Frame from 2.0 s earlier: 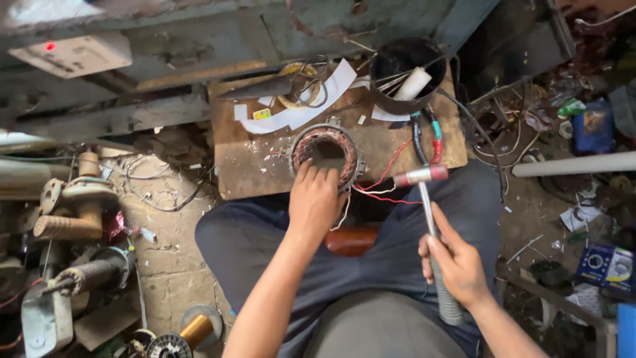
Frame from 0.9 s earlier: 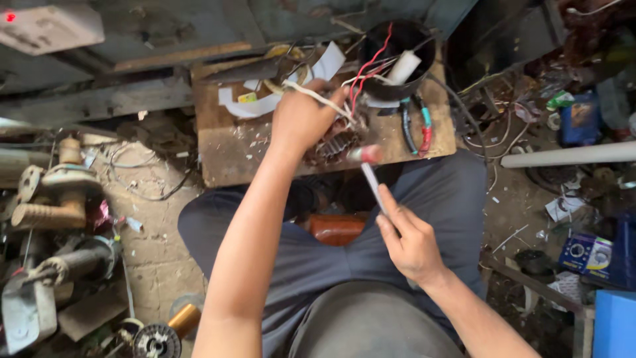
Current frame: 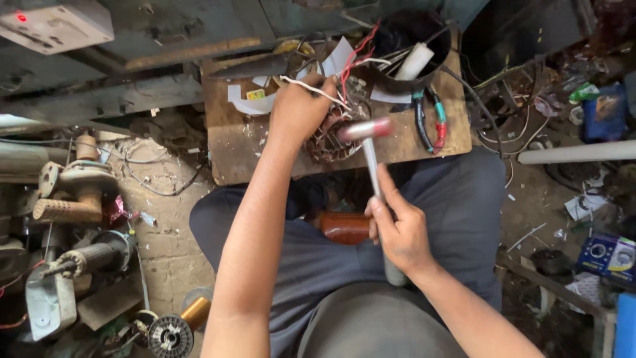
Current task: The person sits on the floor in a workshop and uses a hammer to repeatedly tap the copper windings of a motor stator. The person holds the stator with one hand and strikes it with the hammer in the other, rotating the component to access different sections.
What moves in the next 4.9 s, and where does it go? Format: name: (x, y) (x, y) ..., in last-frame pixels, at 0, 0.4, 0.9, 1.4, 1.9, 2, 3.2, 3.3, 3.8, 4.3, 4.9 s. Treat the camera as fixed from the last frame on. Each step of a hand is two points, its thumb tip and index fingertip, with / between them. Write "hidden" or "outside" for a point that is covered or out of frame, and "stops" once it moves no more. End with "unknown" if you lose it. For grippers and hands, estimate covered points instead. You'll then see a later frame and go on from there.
motor stator with copper windings: (337, 126) (338, 123) (335, 125) (335, 128) (334, 128) (328, 125) (330, 124) (329, 122) (329, 122) (331, 122) (322, 134)
red-headed hammer with metal handle: (377, 184) (369, 192) (375, 181) (379, 202) (409, 222) (411, 222) (370, 188) (365, 185) (356, 191) (366, 183) (364, 199)
left hand: (333, 77)/(326, 83) (334, 81)/(327, 85) (342, 83)/(333, 83) (340, 99)/(313, 88) (342, 142)/(312, 107) (334, 129)/(314, 95) (358, 98)/(349, 81) (357, 96)/(347, 79) (355, 98)/(346, 79) (358, 99)/(336, 72) (323, 152)/(278, 111)
right hand: (371, 201)/(376, 167) (368, 203)/(367, 169) (374, 201)/(370, 165) (378, 217)/(376, 188) (408, 235)/(412, 205) (409, 233)/(412, 203) (369, 209)/(365, 173) (368, 206)/(363, 171) (357, 205)/(358, 170) (369, 205)/(360, 170) (369, 218)/(360, 186)

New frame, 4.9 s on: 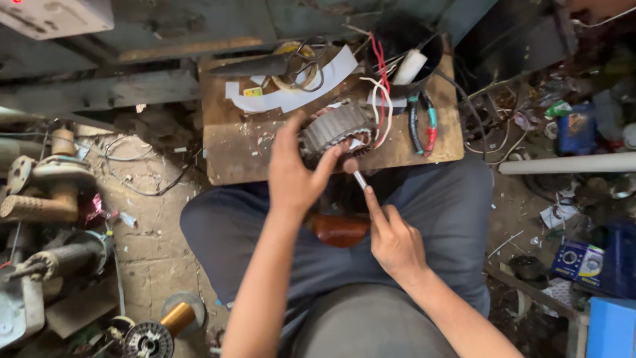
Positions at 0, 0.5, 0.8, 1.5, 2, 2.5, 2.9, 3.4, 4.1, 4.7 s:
motor stator with copper windings: (337, 132) (349, 129) (346, 130) (345, 127) (347, 125) (346, 125) (346, 124) (347, 126) (343, 146) (357, 129)
red-headed hammer with metal handle: (372, 199) (400, 223) (402, 218) (391, 191) (384, 187) (374, 190) (384, 181) (389, 201) (423, 211) (404, 202)
left hand: (337, 150)/(295, 107) (355, 127)/(327, 106) (376, 113)/(337, 98) (368, 100)/(341, 80) (372, 102)/(345, 81) (373, 104)/(344, 81) (373, 103)/(344, 83) (365, 115)/(327, 86) (347, 135)/(359, 109) (389, 115)/(368, 88)
right hand: (375, 218)/(369, 187) (401, 242)/(400, 213) (401, 235)/(406, 203) (387, 211)/(387, 175) (376, 202)/(381, 168) (375, 201)/(375, 165) (394, 204)/(384, 171) (393, 221)/(389, 191) (422, 226)/(426, 197) (408, 224)/(410, 196)

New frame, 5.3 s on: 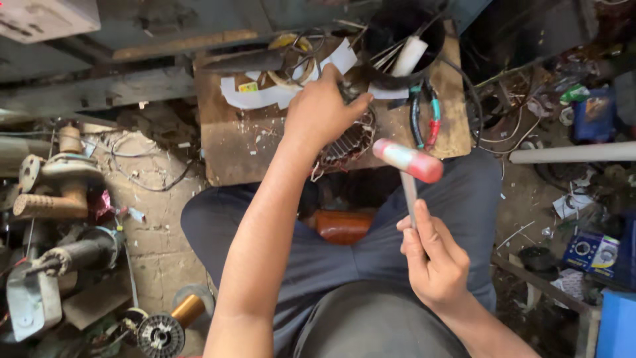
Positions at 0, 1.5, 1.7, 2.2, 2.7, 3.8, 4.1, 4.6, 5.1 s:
motor stator with copper windings: (342, 125) (336, 127) (337, 126) (335, 127) (329, 128) (349, 110) stops
red-headed hammer with metal handle: (413, 211) (364, 195) (375, 188) (377, 189) (426, 224) (396, 181) (389, 183) (379, 190) (388, 181)
left hand: (369, 97)/(333, 77) (364, 100)/(331, 83) (365, 99)/(331, 81) (365, 98)/(320, 76) (326, 143)/(301, 99) (378, 93)/(376, 61) stops
right hand: (409, 227)/(416, 199) (370, 209)/(367, 175) (380, 209)/(372, 177) (383, 213)/(376, 184) (423, 237)/(428, 206) (399, 203)/(402, 171) (392, 199)/(393, 166) (380, 200)/(380, 164) (388, 196)/(386, 162)

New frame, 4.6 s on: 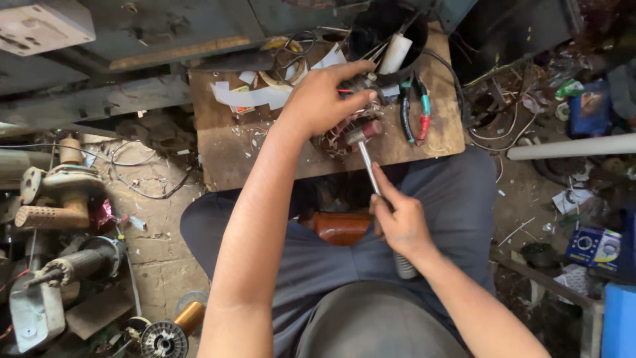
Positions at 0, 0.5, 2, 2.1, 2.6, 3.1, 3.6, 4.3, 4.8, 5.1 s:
motor stator with copper windings: (350, 115) (349, 114) (343, 128) (349, 124) (375, 124) (371, 120) (373, 121) (371, 124) (370, 124) (360, 113)
red-headed hammer with metal handle: (377, 189) (385, 180) (418, 207) (415, 202) (435, 206) (413, 180) (400, 189) (396, 189) (396, 187) (387, 188)
left hand: (372, 96)/(370, 62) (372, 98)/(370, 63) (348, 108)/(363, 84) (361, 111)/(377, 86) (393, 92)/(392, 85) (394, 93)/(392, 89) (392, 91)/(390, 88) (392, 95)/(391, 91) (391, 94)/(376, 66) (360, 131)/(341, 95)
right hand: (378, 199)/(378, 163) (385, 195)/(383, 161) (414, 218)/(421, 190) (411, 217)/(418, 189) (420, 211)/(429, 182) (410, 203)/(414, 170) (398, 207)/(401, 173) (402, 209)/(392, 177) (401, 209)/(391, 176) (397, 213)/(383, 177)

